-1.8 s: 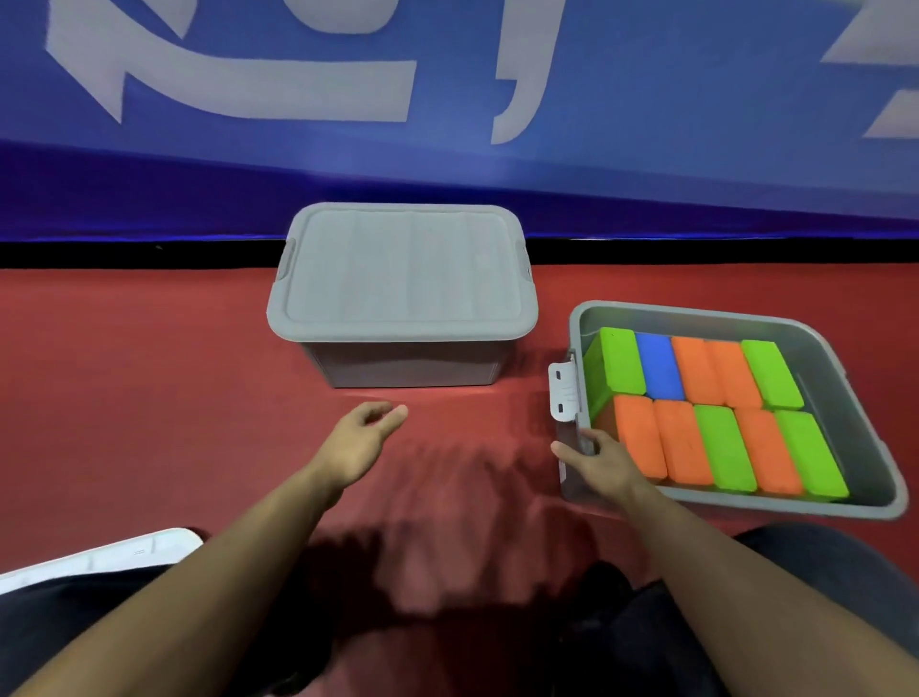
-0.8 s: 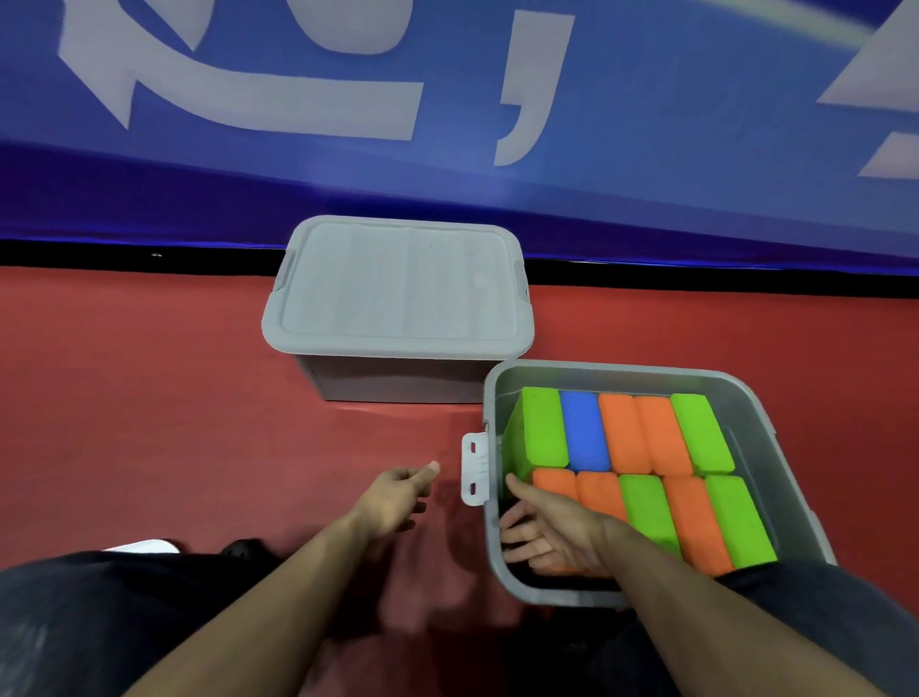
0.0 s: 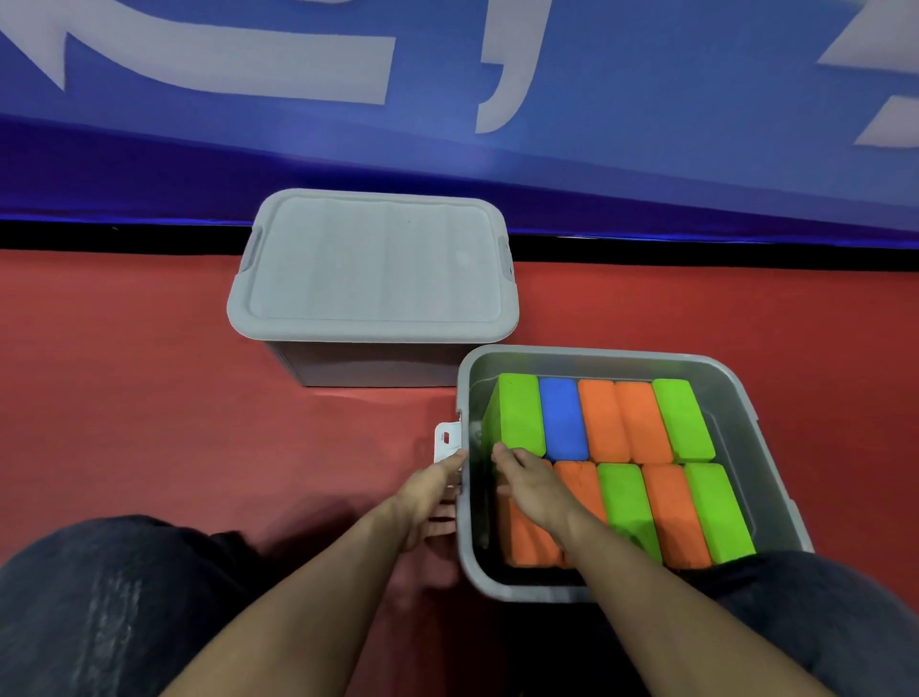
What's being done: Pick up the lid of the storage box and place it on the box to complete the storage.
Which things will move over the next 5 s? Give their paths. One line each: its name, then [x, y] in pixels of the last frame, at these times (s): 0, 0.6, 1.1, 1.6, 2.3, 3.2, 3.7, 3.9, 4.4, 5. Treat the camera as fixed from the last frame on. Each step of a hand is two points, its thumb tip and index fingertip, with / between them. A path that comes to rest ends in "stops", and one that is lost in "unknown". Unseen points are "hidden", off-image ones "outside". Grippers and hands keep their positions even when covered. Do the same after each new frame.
gray storage box with colored blocks: [623, 471] [548, 472] [434, 479] [409, 476] [417, 449] stops
left hand: [467, 451]/[477, 481] [385, 449]/[390, 480] [231, 464]/[241, 511] [193, 464]/[187, 504] [27, 419]/outside [140, 555]/[111, 587] [160, 567]/[143, 583] [125, 552]/[97, 580] outside unknown
right hand: [495, 442]/[489, 462] [483, 442]/[484, 472] [405, 438]/[412, 455] [322, 445]/[347, 412] [171, 445]/[199, 377] [104, 490]/[106, 444] [108, 490]/[113, 443] [102, 484]/[107, 435] outside outside/[63, 14]

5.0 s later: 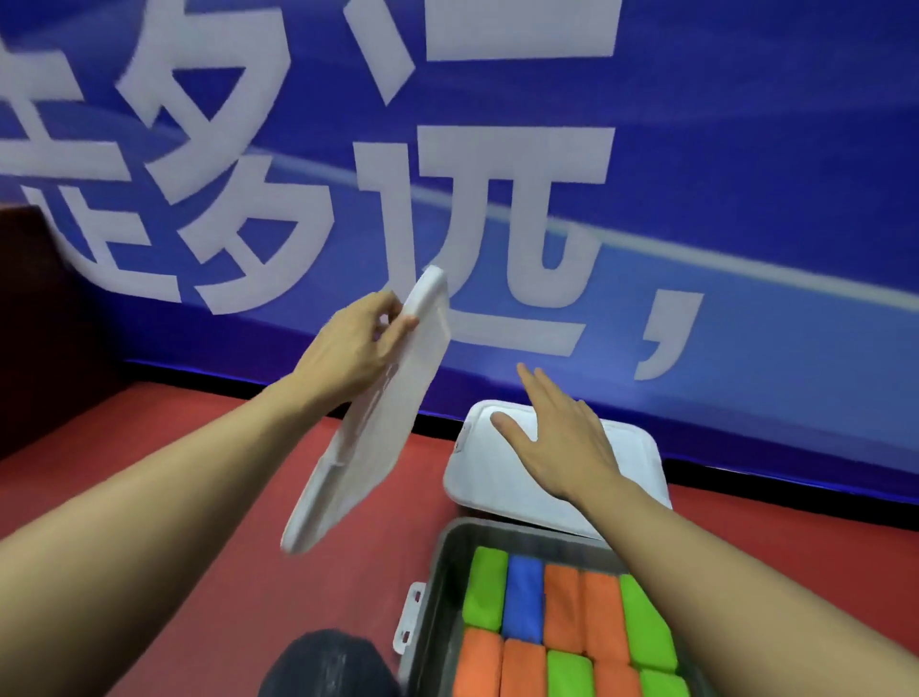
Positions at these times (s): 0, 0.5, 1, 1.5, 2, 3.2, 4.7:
light gray plastic box lid: [373, 414] [570, 524] [561, 624] [570, 657] [567, 660] [571, 659] [568, 651]
left hand: [414, 313]/[396, 330] [460, 260]/[457, 299] [427, 441]/[437, 461] [438, 570]/[426, 558] [431, 619]/[416, 610] [435, 619]/[426, 617] [434, 605]/[413, 597]
right hand: [497, 412]/[521, 362] [671, 449]/[736, 385] [688, 605]/[755, 589] [664, 645]/[741, 639] [684, 662]/[733, 655] [688, 668]/[735, 675] [674, 657]/[742, 652]

